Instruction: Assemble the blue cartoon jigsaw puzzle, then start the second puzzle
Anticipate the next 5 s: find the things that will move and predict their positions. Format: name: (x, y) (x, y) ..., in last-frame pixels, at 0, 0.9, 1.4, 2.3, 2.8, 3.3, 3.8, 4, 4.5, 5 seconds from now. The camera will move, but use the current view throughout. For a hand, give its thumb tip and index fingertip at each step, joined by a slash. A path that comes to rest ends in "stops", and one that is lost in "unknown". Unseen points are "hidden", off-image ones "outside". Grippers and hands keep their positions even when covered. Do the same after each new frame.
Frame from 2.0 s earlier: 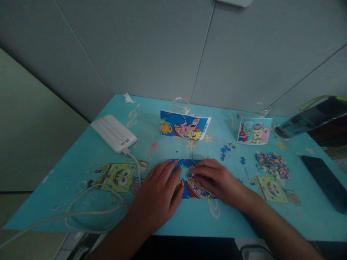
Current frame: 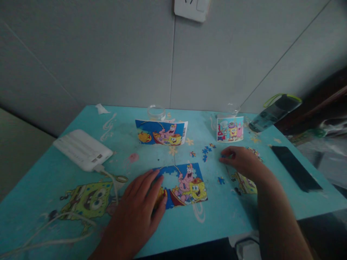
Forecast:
blue puzzle piece: (221, 160) (189, 173) (184, 176) (175, 182) (175, 184) (169, 182) (162, 182) (162, 180) stops
left hand: (162, 198)/(164, 179) (162, 197)/(165, 178) (162, 197)/(165, 178) (162, 197)/(165, 177) (164, 197)/(163, 175) (156, 193)/(162, 178) (152, 195)/(162, 177) stops
right hand: (222, 159)/(222, 157) (193, 172)/(192, 174) (187, 175)/(183, 174) (180, 187)/(175, 180) (181, 188)/(178, 183) (174, 179)/(171, 177) (168, 178)/(162, 178) (168, 176)/(162, 176) (168, 178)/(163, 178) (167, 181)/(165, 178)

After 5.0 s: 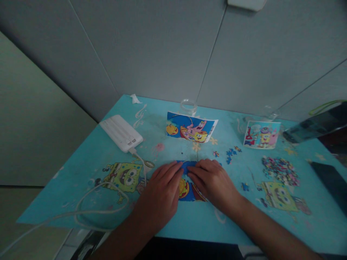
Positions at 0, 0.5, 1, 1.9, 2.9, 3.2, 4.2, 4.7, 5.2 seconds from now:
pink and blue puzzle piece: (216, 154) (216, 154) (216, 154) (215, 155) (203, 172) (204, 165) (215, 156) stops
right hand: (191, 174)/(188, 171) (190, 175)/(187, 172) (202, 166)/(196, 162) (218, 157)/(216, 157) (207, 174)/(201, 171) (209, 167)/(203, 164) (246, 152)/(242, 151) (250, 148)/(244, 144) (247, 151)/(242, 149)

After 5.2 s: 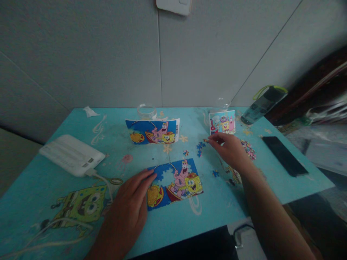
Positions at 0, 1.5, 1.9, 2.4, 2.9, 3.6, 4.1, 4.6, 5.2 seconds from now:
blue puzzle piece: (208, 141) (177, 177) (161, 181) (156, 182) (154, 183) (157, 183) (159, 180) hidden hidden
left hand: (145, 193)/(157, 175) (144, 194)/(158, 176) (145, 194)/(158, 175) (146, 194)/(158, 176) (147, 193)/(158, 176) (149, 192)/(158, 176) (152, 192)/(158, 177) stops
right hand: (212, 141)/(209, 141) (183, 177)/(179, 178) (164, 182)/(161, 183) (161, 183)/(153, 181) (157, 183)/(150, 181) (163, 190)/(159, 190) (168, 187)/(162, 186) (203, 139)/(200, 136) (210, 136)/(208, 134)

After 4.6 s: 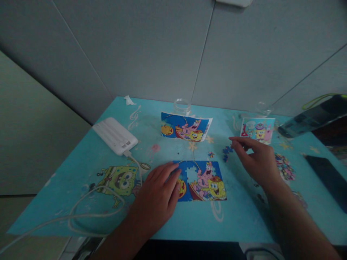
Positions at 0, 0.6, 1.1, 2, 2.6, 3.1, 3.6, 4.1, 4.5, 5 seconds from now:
pink and blue puzzle piece: (211, 155) (211, 155) (210, 156) (196, 172) (194, 174) (195, 176) (195, 175) (191, 175) (190, 177) (190, 180)
right hand: (234, 144)/(230, 140) (243, 142)/(239, 140) (212, 158)/(211, 155) (201, 174)/(193, 170) (200, 178)/(191, 175) (197, 179)/(197, 176) (199, 175)/(197, 176) (199, 176)/(190, 176) (193, 186)/(181, 178) (190, 188)/(192, 180)

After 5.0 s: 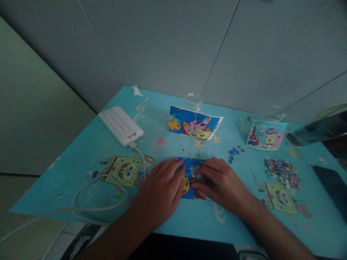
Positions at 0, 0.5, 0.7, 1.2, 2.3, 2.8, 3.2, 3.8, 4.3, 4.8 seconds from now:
pink and blue puzzle piece: (194, 178) (195, 175) (199, 169) (194, 177) (194, 182) (194, 176) (194, 177) (200, 172) (203, 170) (206, 169)
right hand: (194, 186)/(196, 178) (200, 178)/(194, 173) (205, 172)/(197, 169) (197, 180)/(194, 177) (196, 184)/(198, 184) (199, 178)/(194, 175) (196, 183)/(193, 175) (204, 176)/(199, 176) (209, 173)/(203, 171) (213, 170)/(204, 167)

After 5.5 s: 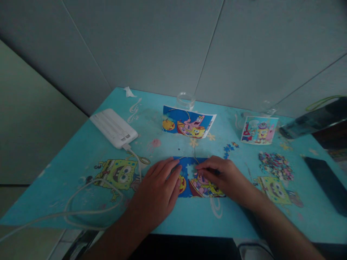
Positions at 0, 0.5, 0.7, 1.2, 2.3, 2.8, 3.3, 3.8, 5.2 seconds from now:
pink and blue puzzle piece: (196, 170) (190, 172) (190, 172) (190, 171) (189, 172) (193, 168) (212, 152) stops
blue puzzle piece with yellow marking: (235, 145) (235, 145) (235, 145) (235, 145) (235, 145) (235, 145) (235, 145) (237, 146) (193, 168)
right hand: (201, 172)/(196, 171) (195, 173)/(191, 171) (195, 173)/(191, 172) (194, 173)/(191, 173) (193, 173)/(189, 173) (197, 170)/(192, 168) (215, 150)/(211, 148) (244, 144)/(242, 145) (202, 169)/(191, 167)

